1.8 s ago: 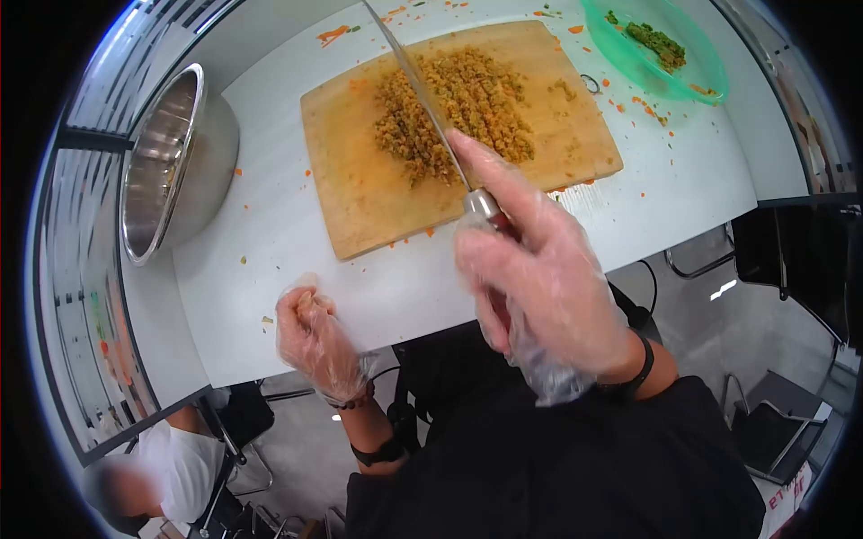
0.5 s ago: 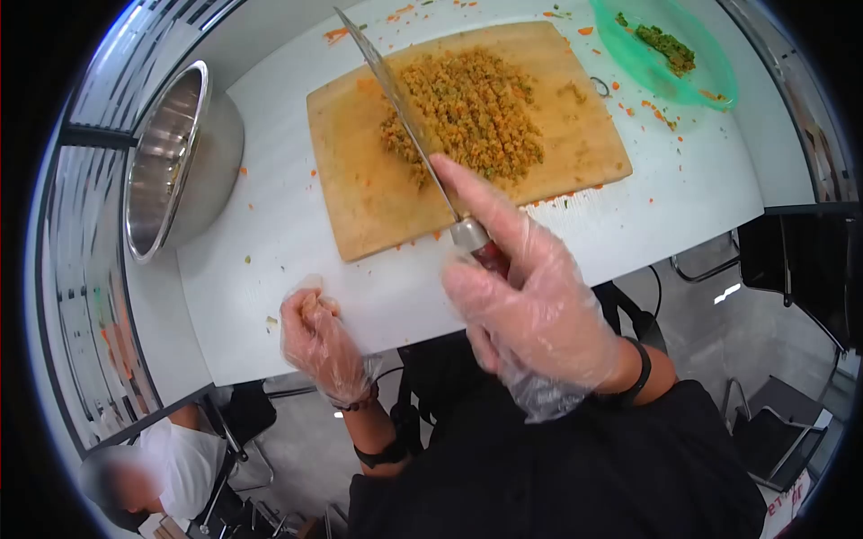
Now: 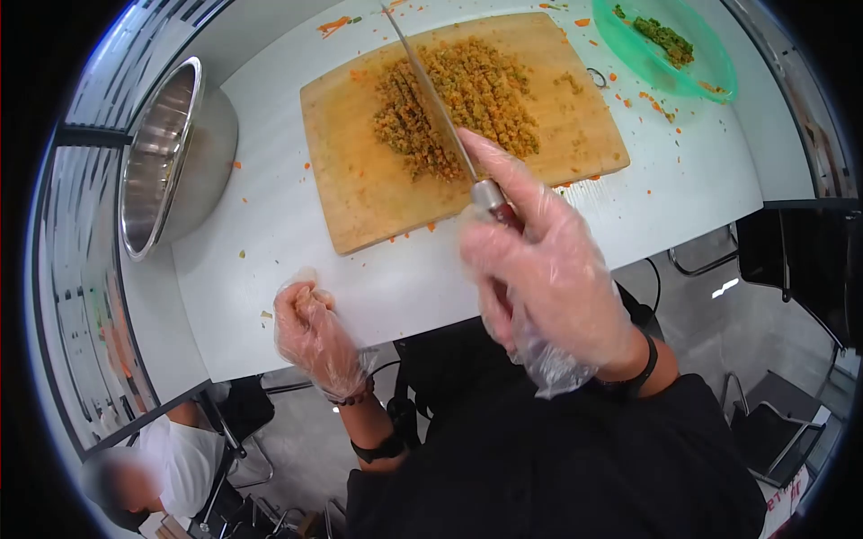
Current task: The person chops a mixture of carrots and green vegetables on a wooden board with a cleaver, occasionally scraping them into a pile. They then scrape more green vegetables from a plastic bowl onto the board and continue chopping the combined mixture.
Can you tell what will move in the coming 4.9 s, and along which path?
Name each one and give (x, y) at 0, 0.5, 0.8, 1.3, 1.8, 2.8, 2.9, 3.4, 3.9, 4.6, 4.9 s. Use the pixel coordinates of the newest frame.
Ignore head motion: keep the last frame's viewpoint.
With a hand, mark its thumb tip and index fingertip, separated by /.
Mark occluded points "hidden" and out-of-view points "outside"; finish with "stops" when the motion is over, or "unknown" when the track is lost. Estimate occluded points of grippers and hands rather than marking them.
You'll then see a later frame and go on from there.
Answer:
steel cleaver with red handle: (442, 115) (492, 107) (512, 102) (496, 84) (434, 133) (470, 114) (466, 109) (473, 85) (450, 88) (436, 65) (421, 68)
left hand: (304, 299)/(309, 286) (304, 296)/(309, 283) (304, 298)/(308, 283) (301, 296)/(307, 284) (324, 263)/(304, 239) (331, 163)/(332, 153) (328, 158)/(333, 147) (338, 122)/(344, 116) (332, 128)/(329, 124) (327, 113)/(328, 109) (326, 123)/(323, 114)
right hand: (475, 238)/(467, 151) (516, 228)/(508, 143) (535, 224)/(531, 144) (531, 242)/(531, 139) (583, 202)/(564, 160) (546, 104)/(575, 93) (546, 95)/(575, 85) (545, 69)/(569, 67) (520, 61)/(534, 46) (494, 34)/(510, 19) (478, 33)/(496, 18)

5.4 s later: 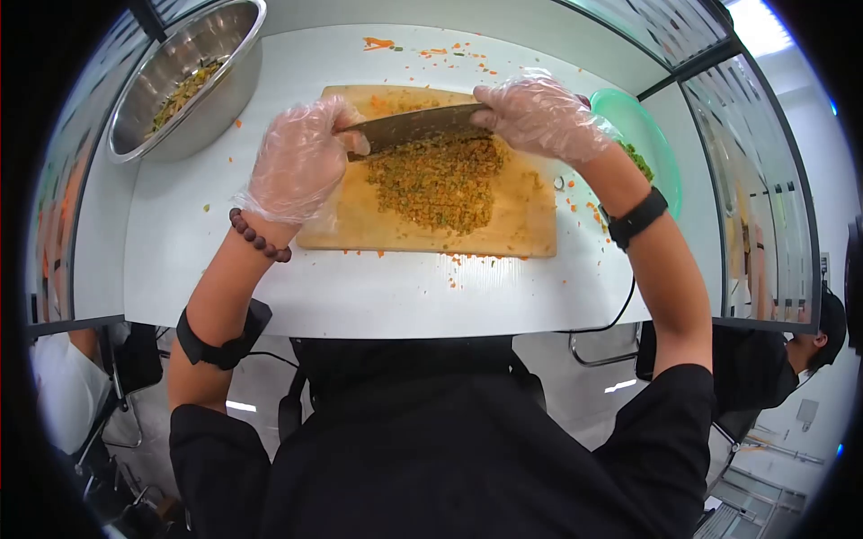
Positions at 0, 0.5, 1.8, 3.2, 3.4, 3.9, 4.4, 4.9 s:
steel cleaver with red handle: (434, 125) (435, 105) (441, 94) (435, 110) (431, 113) (432, 125) (426, 139) (436, 149)
left hand: (346, 139)/(344, 130) (355, 98)/(349, 93) (357, 86)/(348, 80) (354, 105)/(348, 99) (348, 103)/(339, 100) (344, 115)/(339, 111) (335, 123)/(333, 128) (348, 124)/(343, 128)
right hand: (480, 115)/(499, 104) (485, 109)/(507, 110) (491, 99)/(517, 105) (486, 114)/(511, 118) (484, 119)/(510, 121) (480, 122)/(510, 127) (477, 143)/(504, 145) (488, 153)/(516, 157)

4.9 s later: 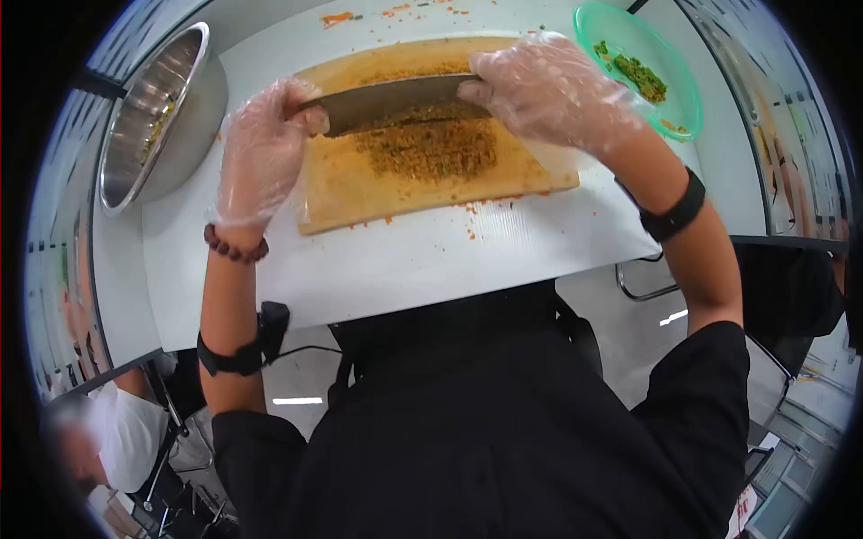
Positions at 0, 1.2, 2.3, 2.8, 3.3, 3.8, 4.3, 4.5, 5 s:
steel cleaver with red handle: (411, 98) (445, 175) (417, 98) (409, 72) (407, 29) (417, 61) (413, 85) (414, 88) (413, 98)
left hand: (313, 101)/(309, 106) (332, 199)/(347, 189) (315, 105)/(318, 100) (321, 90)/(310, 96) (323, 35)/(310, 41) (317, 78)/(311, 82) (321, 95)/(317, 102) (325, 102)/(318, 108) (308, 107)/(314, 107)
right hand: (469, 88)/(503, 86) (528, 168)/(536, 171) (471, 87)/(508, 79) (464, 80)/(483, 70) (456, 23)/(484, 25) (475, 52)/(507, 45) (463, 72)/(498, 64) (466, 79)/(502, 73) (471, 90)/(508, 84)

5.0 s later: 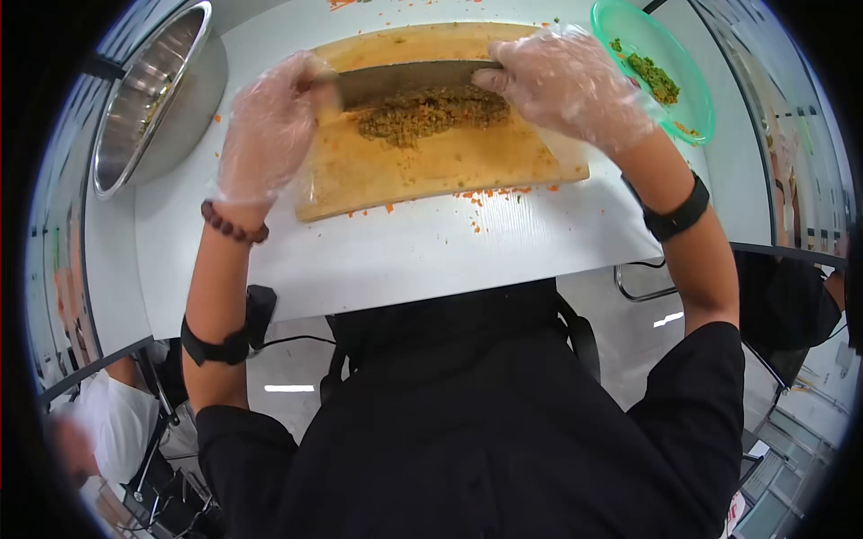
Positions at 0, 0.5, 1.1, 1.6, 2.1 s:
steel cleaver with red handle: (423, 81) (452, 128) (430, 71) (421, 43) (424, 56)
left hand: (310, 87)/(317, 87) (332, 151)/(342, 139) (329, 79)/(326, 77) (318, 46)/(313, 52) (329, 70)/(323, 76)
right hand: (484, 76)/(524, 73) (528, 126)/(546, 131) (486, 66)/(529, 64) (475, 38)/(520, 36) (475, 62)/(517, 56)

